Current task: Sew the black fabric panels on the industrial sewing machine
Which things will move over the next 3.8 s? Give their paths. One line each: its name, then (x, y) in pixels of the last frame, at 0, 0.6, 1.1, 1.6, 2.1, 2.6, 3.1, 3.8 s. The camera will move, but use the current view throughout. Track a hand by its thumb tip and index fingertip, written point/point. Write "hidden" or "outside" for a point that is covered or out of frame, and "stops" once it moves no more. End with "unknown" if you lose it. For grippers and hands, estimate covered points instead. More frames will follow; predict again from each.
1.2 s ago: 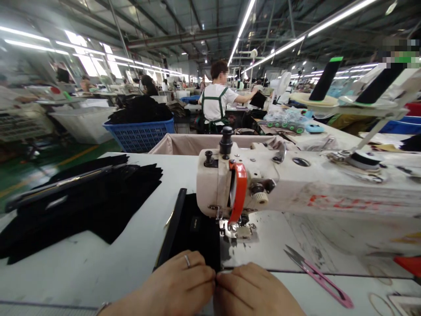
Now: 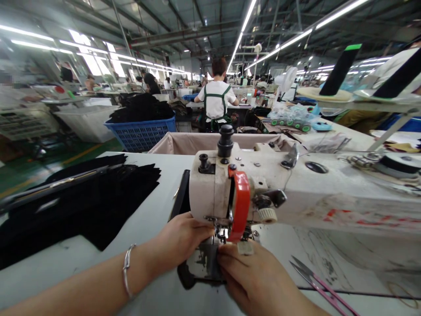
black fabric panel with zipper: (182, 200) (160, 235) (164, 259) (167, 261) (168, 232) (173, 207) (173, 219) (173, 211)
left hand: (210, 232)/(213, 239) (214, 253)/(222, 251) (204, 290)/(216, 249) outside/(220, 290) (213, 267)/(223, 257) (205, 247)/(215, 240) (213, 251)/(224, 250) (209, 235)/(216, 242)
right hand: (226, 269)/(214, 265) (226, 270)/(218, 272) (228, 277)/(217, 271) (228, 285)/(217, 286) (237, 274)/(218, 257) (241, 253)/(230, 249) (228, 257)/(222, 254) (230, 242)/(222, 246)

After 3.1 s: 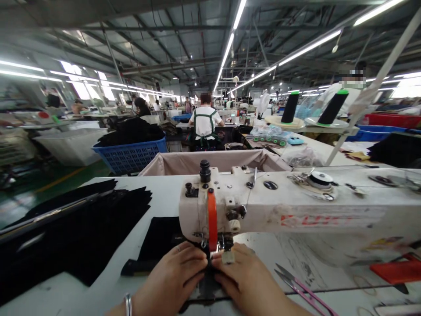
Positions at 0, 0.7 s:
left hand: (205, 269)/(215, 267) (201, 254)/(208, 261)
right hand: (220, 274)/(214, 271) (221, 259)/(214, 264)

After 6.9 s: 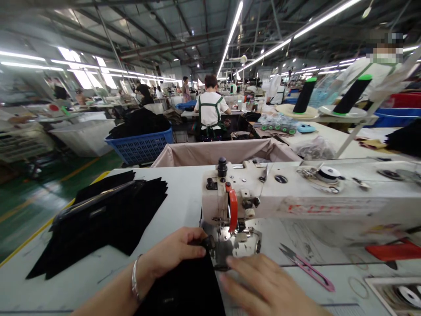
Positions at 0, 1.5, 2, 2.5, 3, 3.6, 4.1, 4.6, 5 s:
black fabric panel with zipper: (187, 285) (180, 246) (183, 243) (185, 245) (182, 242) (184, 228) (184, 226) (183, 225) (182, 220)
left hand: (208, 255)/(211, 251) (205, 248)/(222, 241) (210, 251)/(224, 242) (204, 267)/(219, 251) (214, 262)/(228, 254) (217, 255)/(224, 250) (219, 250)/(224, 251) (218, 252)/(225, 253) (216, 251)/(222, 250)

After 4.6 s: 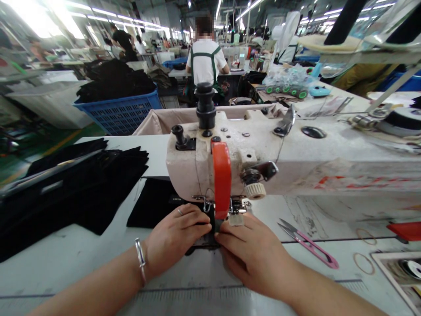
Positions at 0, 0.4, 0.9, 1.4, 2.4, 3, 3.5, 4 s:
black fabric panel with zipper: (162, 202) (161, 196) (161, 186) (186, 269) (181, 261) (181, 241) (184, 266) (185, 265)
left hand: (205, 229)/(214, 229) (203, 228)/(211, 226) (203, 208)/(209, 208) (204, 219)/(210, 222) (171, 237)/(175, 218) outside/(213, 280) outside outside
right hand: (228, 249)/(213, 240) (227, 245)/(212, 231) (225, 242)/(212, 226) (228, 238)/(211, 223) (208, 224)/(211, 224) (222, 305)/(211, 303) outside outside

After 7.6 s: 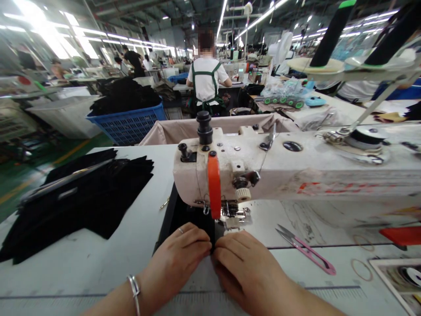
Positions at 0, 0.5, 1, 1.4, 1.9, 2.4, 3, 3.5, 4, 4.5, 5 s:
black fabric panel with zipper: (185, 217) (185, 218) (178, 204) (177, 188) (167, 196) (169, 243) (168, 242) (167, 213) (169, 189) (165, 206) (166, 201)
left hand: (208, 249)/(219, 250) (207, 251)/(217, 254) (203, 229)/(213, 232) (205, 211)/(209, 215) (204, 218)/(209, 222) (202, 234)/(212, 226) (203, 275)/(216, 254) (204, 241)/(215, 227) (198, 222)/(206, 218) (210, 231)/(216, 227) (208, 219)/(213, 220)
right hand: (220, 265)/(212, 263) (226, 263)/(212, 256) (223, 253)/(210, 239) (222, 252)/(209, 235) (221, 250)/(208, 237) (231, 250)/(209, 242) (226, 255)/(211, 251) (230, 245)/(215, 232) (235, 229)/(229, 222) (221, 234)/(215, 232) (222, 222)/(215, 223)

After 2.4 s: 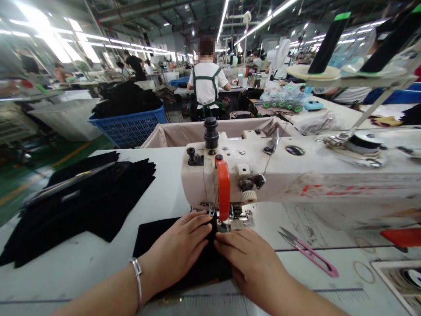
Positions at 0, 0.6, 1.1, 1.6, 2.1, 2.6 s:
black fabric panel with zipper: (172, 246) (172, 244) (170, 216) (172, 192) (168, 208) (169, 203)
left hand: (205, 237)/(215, 229) (206, 278)/(220, 257) (207, 243)/(218, 229) (201, 225)/(209, 220) (213, 233)/(219, 229) (211, 221)/(216, 223)
right hand: (234, 253)/(213, 245) (230, 258)/(215, 253) (233, 248)/(218, 235) (238, 231)/(232, 225) (224, 236)/(218, 235) (225, 225)/(218, 226)

